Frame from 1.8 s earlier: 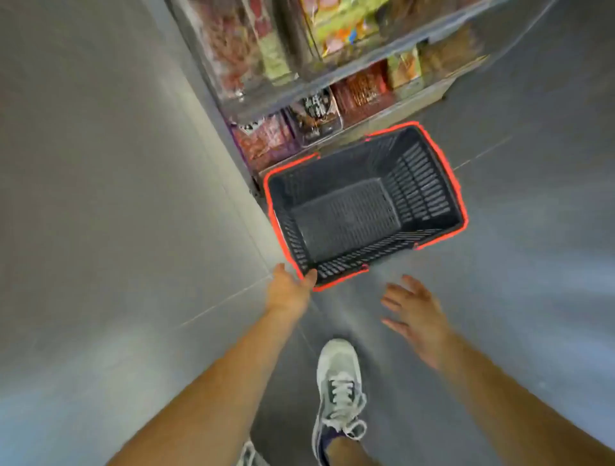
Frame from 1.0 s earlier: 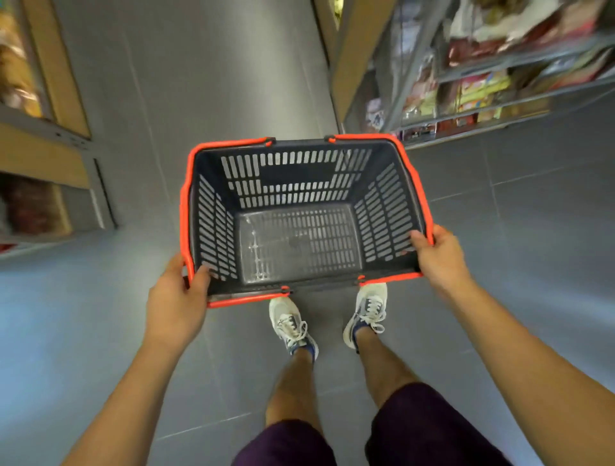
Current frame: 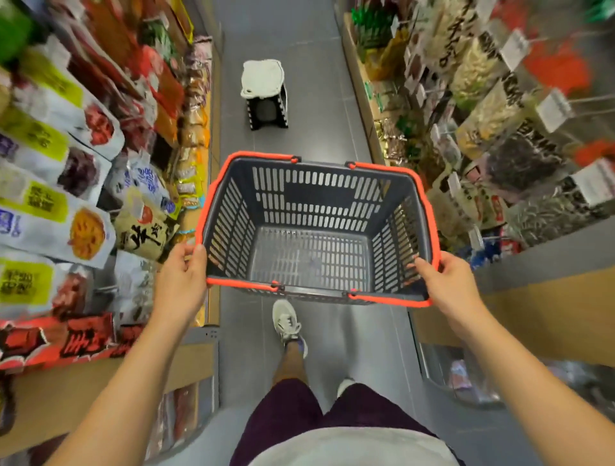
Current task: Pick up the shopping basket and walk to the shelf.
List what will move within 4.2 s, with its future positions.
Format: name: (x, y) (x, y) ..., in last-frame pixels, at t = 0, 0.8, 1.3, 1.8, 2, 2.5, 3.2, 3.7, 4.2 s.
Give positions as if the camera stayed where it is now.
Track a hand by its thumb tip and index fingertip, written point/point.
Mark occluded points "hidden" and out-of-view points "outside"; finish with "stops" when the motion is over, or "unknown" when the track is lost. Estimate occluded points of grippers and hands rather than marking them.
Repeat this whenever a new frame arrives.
black shopping basket with red handles: (315, 231) outside outside outside outside outside (316, 6) outside outside
left hand: (201, 244)/(205, 250) (217, 13)/(218, 13) outside outside outside outside (306, 22)/(308, 22) (307, 20)/(311, 18) outside
right hand: (416, 257)/(411, 260) (361, 42)/(356, 41) outside outside outside outside (329, 60)/(325, 61) (331, 55)/(326, 55) (332, 36)/(330, 39)

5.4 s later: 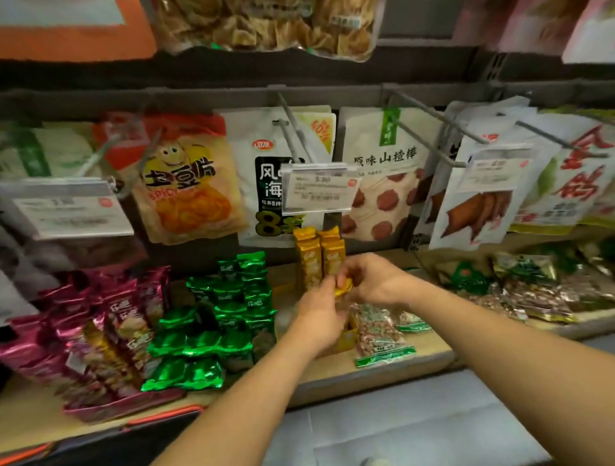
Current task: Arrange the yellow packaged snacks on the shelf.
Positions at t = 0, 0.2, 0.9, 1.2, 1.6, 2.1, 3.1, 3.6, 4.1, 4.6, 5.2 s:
long yellow snack pack: (339, 293) (339, 288) (387, 424) (365, 400) (338, 400) (315, 387) (297, 344) (293, 343) (305, 306) (288, 288) (288, 292)
long yellow snack pack: (333, 259) (333, 259) (333, 259) (333, 259) (333, 259) (333, 259) (333, 259) (333, 259) (333, 259) (333, 259) (337, 279)
left hand: (344, 307)/(339, 274) (350, 286)/(342, 263) (245, 309)/(260, 371) (203, 281)/(242, 316) (232, 303)/(246, 312) (326, 368)/(308, 336) (184, 301)/(203, 300) (236, 327)/(236, 291) (293, 299)/(283, 282) (284, 271)/(280, 263) (286, 253)/(291, 229)
right hand: (345, 296)/(338, 289) (356, 292)/(343, 263) (393, 444)/(365, 420) (405, 405)/(374, 440) (375, 450)/(334, 386) (370, 378)/(357, 433) (373, 440)/(372, 393) (370, 394)/(352, 345) (340, 329)/(333, 302) (335, 281)/(331, 232) (338, 281)/(322, 237)

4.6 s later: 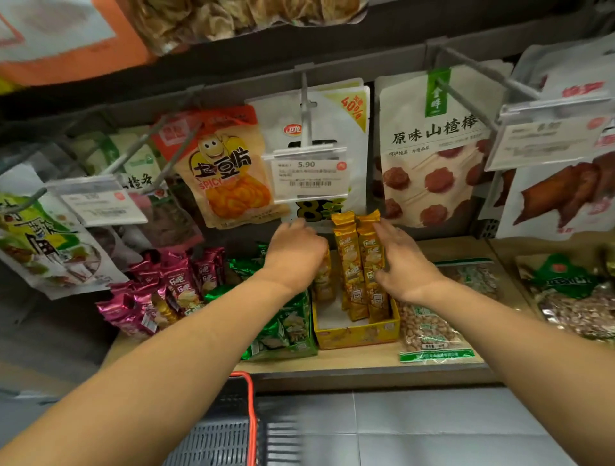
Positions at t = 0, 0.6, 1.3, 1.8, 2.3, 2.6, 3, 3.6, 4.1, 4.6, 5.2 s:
long yellow snack pack: (324, 274) (326, 278) (301, 288) stops
long yellow snack pack: (375, 272) (372, 268) (331, 425) outside outside (260, 446) (228, 414) (229, 382) (212, 376) (237, 354) (286, 342)
left hand: (318, 258)/(316, 249) (323, 239)/(329, 215) (377, 355)/(366, 306) (255, 343)/(267, 306) (211, 284)/(235, 282) (214, 284)/(244, 281) (199, 293)/(201, 240) (208, 298)/(214, 264) (196, 275)/(205, 287) (201, 278)/(210, 288) (261, 340)/(241, 281)
right hand: (373, 270)/(371, 218) (377, 270)/(361, 223) (338, 336)/(333, 296) (285, 382)/(282, 409) (286, 436)/(298, 403) (282, 419)/(305, 399) (293, 382)/(289, 403) (293, 426)/(315, 365) outside/(275, 369) (303, 438)/(348, 394) (361, 375)/(382, 354)

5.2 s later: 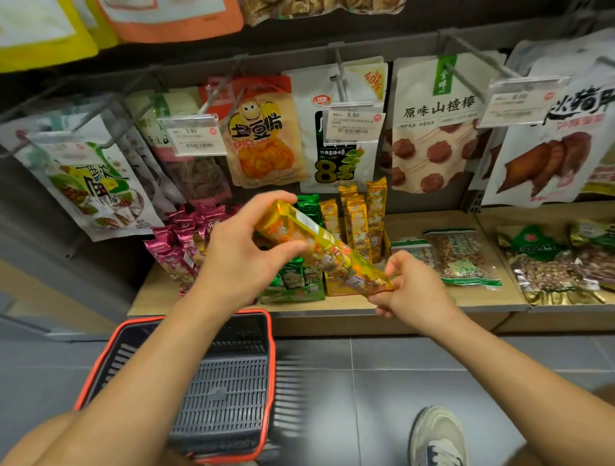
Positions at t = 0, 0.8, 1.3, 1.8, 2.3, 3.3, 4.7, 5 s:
long yellow snack pack: (325, 249) (338, 234) (338, 240) (336, 240) (335, 250) (331, 238) stops
long yellow snack pack: (357, 233) (362, 226) (362, 223) (358, 225) (359, 231) (355, 254) (313, 299) (311, 298)
left hand: (308, 245)/(298, 200) (345, 208)/(346, 189) (342, 234)/(334, 210) (327, 216)/(330, 204) (332, 214)/(337, 191) (302, 244)/(295, 262) (242, 223)/(278, 231) (257, 228)/(278, 228)
right hand: (369, 296)/(387, 278) (360, 265)/(364, 247) (353, 253)/(374, 236) (349, 256)/(367, 241) (362, 256)/(366, 253) (384, 290)/(377, 263) (366, 311)/(355, 312) (369, 310)/(364, 310)

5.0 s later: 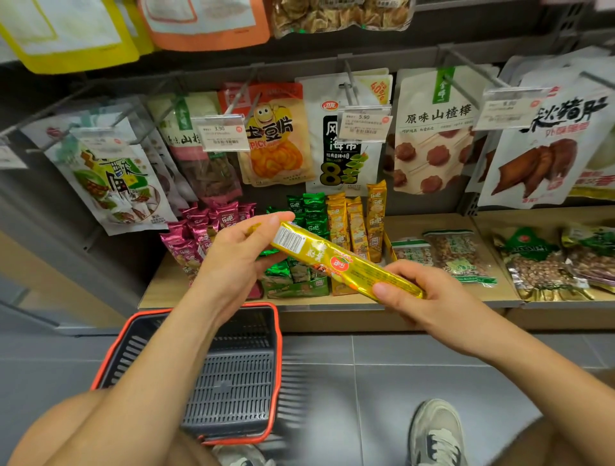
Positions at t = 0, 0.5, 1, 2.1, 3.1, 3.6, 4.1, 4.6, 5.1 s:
long yellow snack pack: (336, 261) (354, 288) (356, 287) (343, 256) (356, 219) (347, 231) (345, 230) (339, 228) (339, 228)
long yellow snack pack: (357, 231) (357, 231) (357, 231) (357, 231) (357, 231) (358, 226) (371, 226) (381, 230) (397, 306)
left hand: (278, 215)/(295, 217) (319, 300)/(306, 266) (327, 274)/(338, 254) (301, 230)/(321, 230) (351, 222)/(353, 196) (345, 229)/(340, 211) (344, 228)/(340, 204) (335, 209)/(337, 197) (310, 227)/(327, 252)
right hand: (378, 287)/(372, 291) (376, 307)/(387, 286) (372, 294)/(358, 307) (362, 289)/(363, 280) (383, 267)/(377, 253) (354, 248)/(366, 240) (354, 243)/(364, 232) (371, 248)/(371, 225) (369, 322)/(349, 269)

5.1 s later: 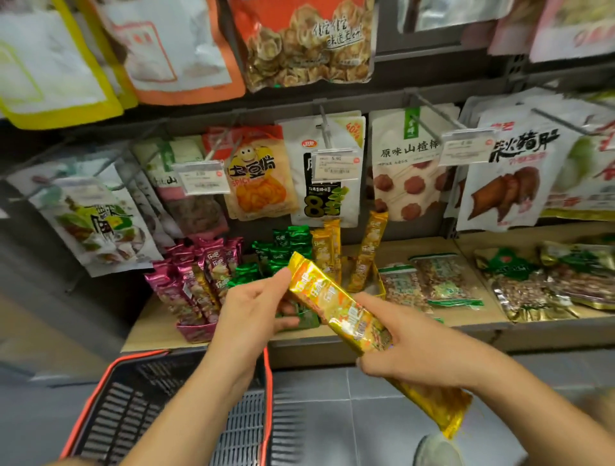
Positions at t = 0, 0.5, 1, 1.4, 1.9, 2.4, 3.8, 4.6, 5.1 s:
long yellow snack pack: (377, 341) (344, 339) (320, 320) (314, 313) (300, 307) (317, 337) (350, 338) (340, 393) (341, 394)
left hand: (290, 264)/(309, 287) (260, 277)/(272, 276) (268, 271)/(278, 276) (256, 265)/(264, 268) (281, 280)/(278, 277) (342, 320)/(329, 307) (319, 308)/(313, 286) (321, 308)/(330, 285) (326, 349)/(328, 315)
right hand: (353, 358)/(331, 303) (327, 340)/(318, 320) (330, 345)/(328, 325) (340, 329)/(331, 327) (325, 325)/(325, 317) (325, 304)/(319, 272) (313, 337)/(318, 302) (328, 303)/(301, 331) (321, 320)/(291, 334)

